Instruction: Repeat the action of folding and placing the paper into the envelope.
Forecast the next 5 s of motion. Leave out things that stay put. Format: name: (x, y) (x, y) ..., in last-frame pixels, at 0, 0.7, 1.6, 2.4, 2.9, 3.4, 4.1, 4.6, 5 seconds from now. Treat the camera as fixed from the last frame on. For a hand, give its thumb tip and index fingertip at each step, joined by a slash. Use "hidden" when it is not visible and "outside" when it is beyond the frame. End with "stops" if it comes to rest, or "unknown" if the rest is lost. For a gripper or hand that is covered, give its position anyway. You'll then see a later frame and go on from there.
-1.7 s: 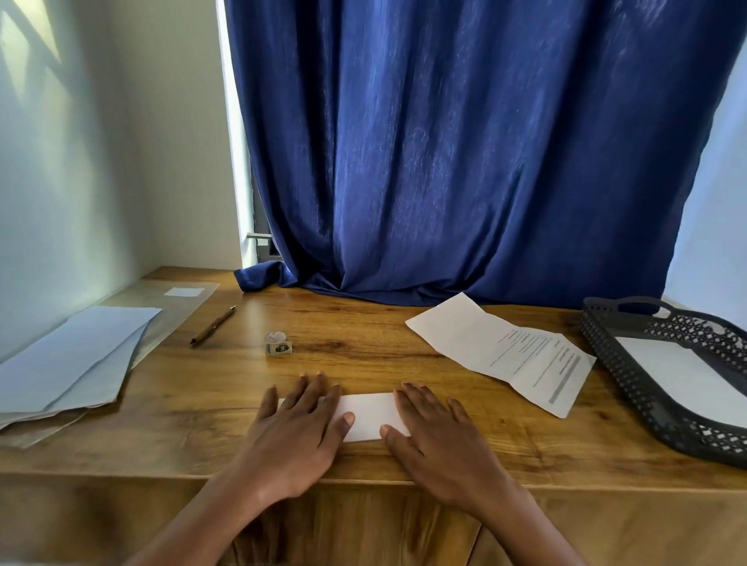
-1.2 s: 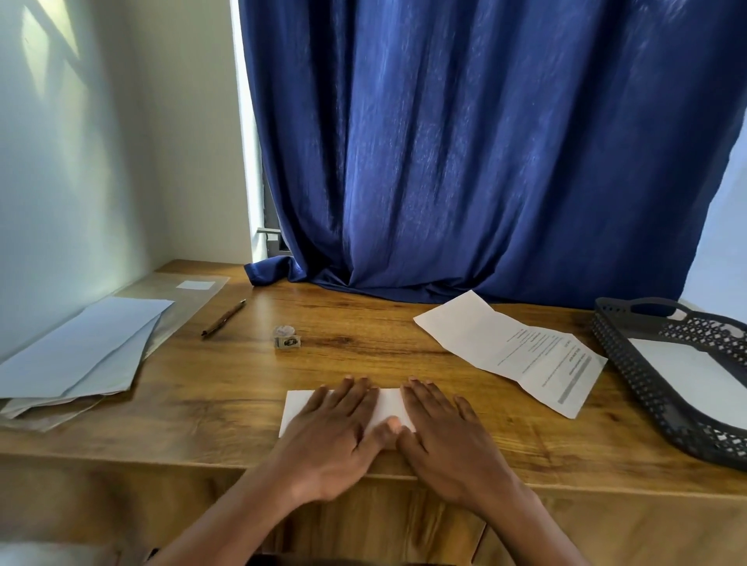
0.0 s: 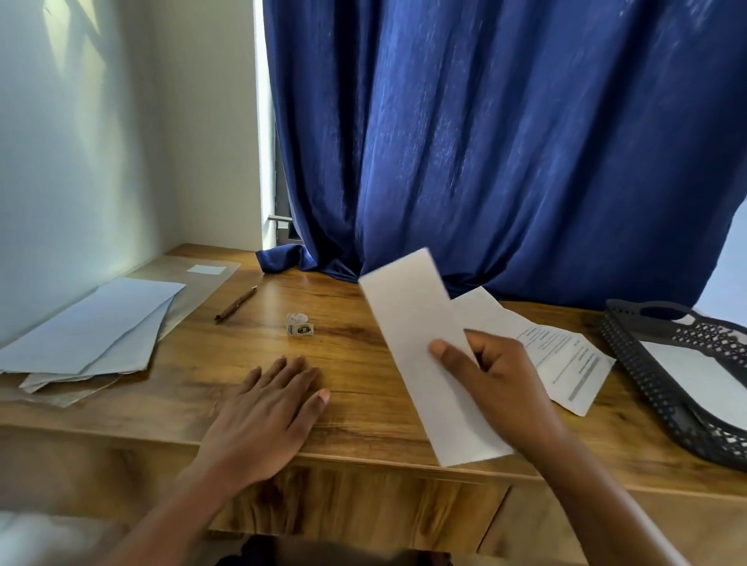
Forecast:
folded white paper: (430, 356) (392, 382) (391, 385) (402, 400) (453, 455) (453, 456) (439, 458) (429, 449) (488, 405)
white envelope: (91, 324) (91, 324) (117, 320) (243, 253) (340, 382) (325, 383) (318, 387) (317, 383) (307, 386)
left hand: (325, 393)/(320, 360) (280, 356)/(286, 332) (115, 319)/(104, 325) (258, 312)/(255, 302) (402, 468)/(400, 469) (418, 440)/(422, 327) (421, 445)/(414, 335) (419, 446)/(416, 336) (416, 429)/(398, 325)
right hand: (436, 342)/(431, 357) (389, 356)/(395, 354) (387, 358)/(390, 356) (401, 357)/(376, 363) (415, 377)/(412, 393) (405, 384)/(420, 408) (405, 386)/(402, 392) (394, 384)/(404, 395) (472, 385)/(502, 318)

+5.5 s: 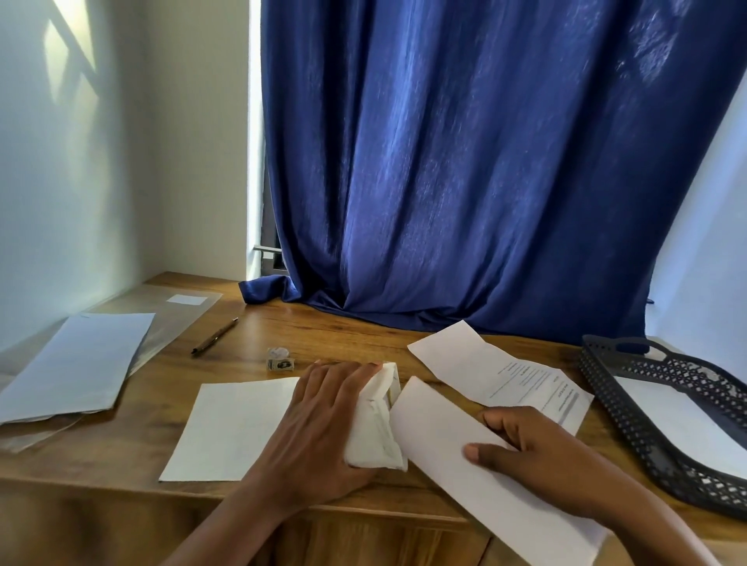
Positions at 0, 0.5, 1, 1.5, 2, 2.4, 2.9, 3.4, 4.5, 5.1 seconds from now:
folded white paper: (490, 476) (461, 456) (430, 431) (416, 421) hidden hidden hidden hidden hidden hidden
white envelope: (278, 429) (280, 428) (278, 431) (277, 430) (278, 429) (277, 429) (287, 438) (289, 439) (363, 424) (345, 425)
left hand: (395, 473)/(376, 366) (392, 477)/(381, 372) (391, 474)/(378, 367) (393, 474)/(378, 370) (392, 476)/(380, 373) (395, 472)/(377, 370) (384, 443)/(385, 399) (356, 408)/(344, 342) (254, 395)/(252, 365) (287, 409)/(263, 349)
right hand: (458, 440)/(459, 442) (404, 430)/(414, 398) (414, 396)/(445, 341) (429, 418)/(432, 437) (375, 432)/(369, 438) (366, 431)/(358, 437) (432, 407)/(429, 403) (339, 496)/(356, 406) (442, 401)/(452, 372) (385, 413)/(418, 357)

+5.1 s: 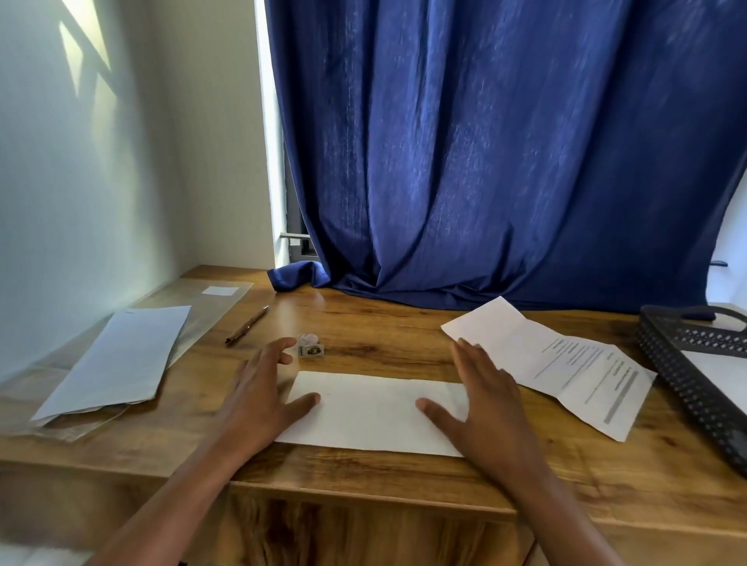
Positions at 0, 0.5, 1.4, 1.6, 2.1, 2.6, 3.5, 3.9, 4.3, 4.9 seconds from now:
white envelope: (376, 412) (391, 417) (391, 417) (391, 417) (391, 417) (391, 417) (380, 414) stops
small roll of stamps: (309, 344) (309, 344) (414, 369) (423, 379) (388, 357) (347, 346) stops
postage stamp: hidden hidden (433, 372) (443, 382) (443, 378) (455, 373) (452, 399) stops
left hand: (318, 395)/(291, 336) (283, 361)/(298, 315) (424, 397)/(418, 340) (434, 404)/(431, 347) (398, 375)/(396, 333) (363, 352)/(352, 311) (443, 422)/(435, 378) (441, 425)/(455, 386) (440, 425)/(454, 397) (441, 426)/(449, 401)
right hand: (418, 397)/(451, 338) (410, 415)/(421, 374) (443, 379)/(441, 364) (447, 379)/(446, 375) (452, 375)/(450, 376) (462, 371)/(460, 373) (446, 390)/(449, 392) (445, 388)/(449, 391) (442, 396)/(447, 389) (444, 379)/(450, 373)

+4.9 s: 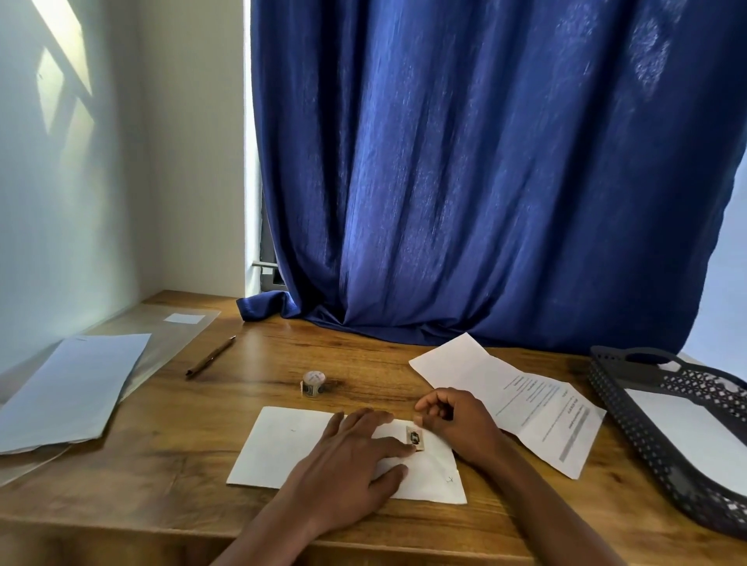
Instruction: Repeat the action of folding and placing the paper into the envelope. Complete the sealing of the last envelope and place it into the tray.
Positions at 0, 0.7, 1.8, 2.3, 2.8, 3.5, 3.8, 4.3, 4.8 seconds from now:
white envelope: (348, 455) (348, 455) (343, 459) (366, 448) (589, 422) (741, 441) (723, 451) stops
printed sheet of paper: (514, 397) (514, 397) (514, 397) (514, 397) (514, 397) (514, 397) (514, 397) (520, 389) (505, 419)
postage stamp: (414, 439) (415, 440) (412, 441) (443, 436) (692, 468) outside outside stops
left hand: (406, 465)/(414, 439) (406, 464)/(414, 442) (411, 465)/(390, 378) (421, 473)/(403, 388) (461, 454)/(443, 383) (496, 482)/(473, 428) (496, 481)/(472, 427) (483, 472)/(470, 427) (444, 435)/(447, 398)
right hand: (410, 416)/(417, 410) (403, 421)/(414, 411) (374, 412)/(376, 404) (383, 417)/(385, 413) (599, 399)/(600, 403) outside (734, 439)/outside (489, 405)/(494, 383) (446, 460)/(447, 428)

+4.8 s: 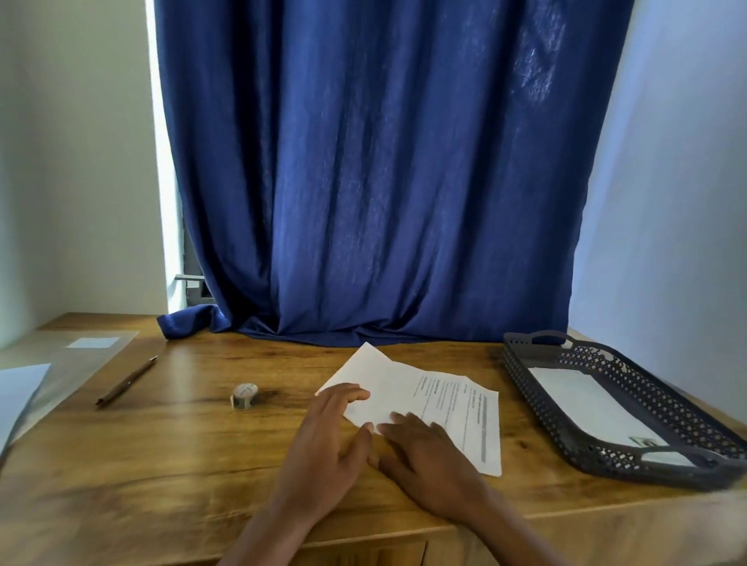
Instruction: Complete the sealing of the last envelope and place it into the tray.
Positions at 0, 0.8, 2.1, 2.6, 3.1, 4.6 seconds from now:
printed sheet of paper: (418, 405) (336, 461) (339, 473) (324, 476) (327, 472) (292, 496)
left hand: (371, 428)/(372, 394) (316, 475)/(304, 426) (353, 453)/(338, 411) (285, 463)/(269, 411) (283, 464)/(268, 411) (278, 531)/(266, 479)
right hand: (375, 451)/(379, 422) (317, 457)/(312, 440) (374, 444)/(376, 405) (371, 445)/(374, 407) (283, 493)/(291, 443) outside/(308, 490)

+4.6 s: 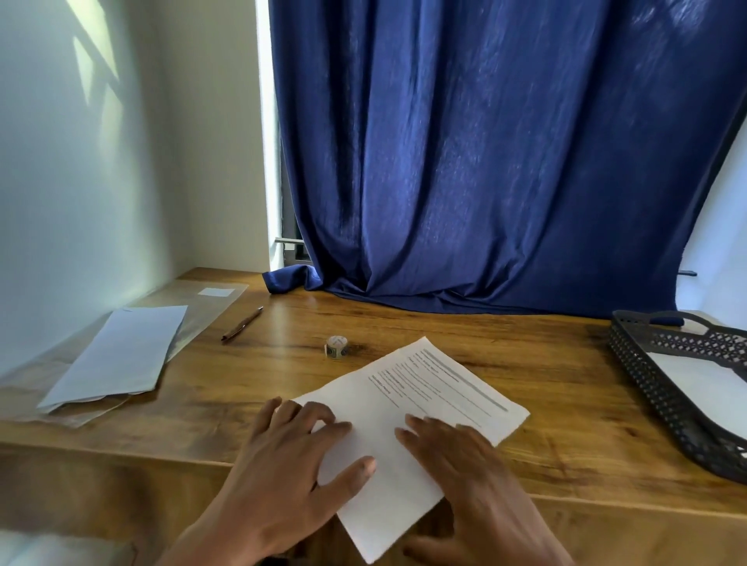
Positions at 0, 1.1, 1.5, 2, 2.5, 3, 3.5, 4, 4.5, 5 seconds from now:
printed sheet of paper: (391, 429) (410, 401) (406, 398) (409, 398) (408, 399) (406, 397) (408, 400) (403, 448) (418, 410) (407, 403)
left hand: (374, 461)/(358, 419) (382, 399)/(359, 333) (400, 428)/(398, 377) (392, 421)/(397, 375) (402, 424)/(389, 374) (442, 425)/(420, 376) (398, 432)/(378, 371) (353, 494)/(380, 423) (374, 351)/(381, 360) (363, 379)/(384, 360)
right hand: (396, 539)/(397, 434) (450, 392)/(487, 344) (428, 402)/(428, 361) (386, 412)/(388, 373) (437, 414)/(448, 376) (439, 413)/(448, 377) (425, 436)/(438, 376) (454, 536)/(428, 471) (457, 366)/(446, 365) (441, 380)/(422, 363)

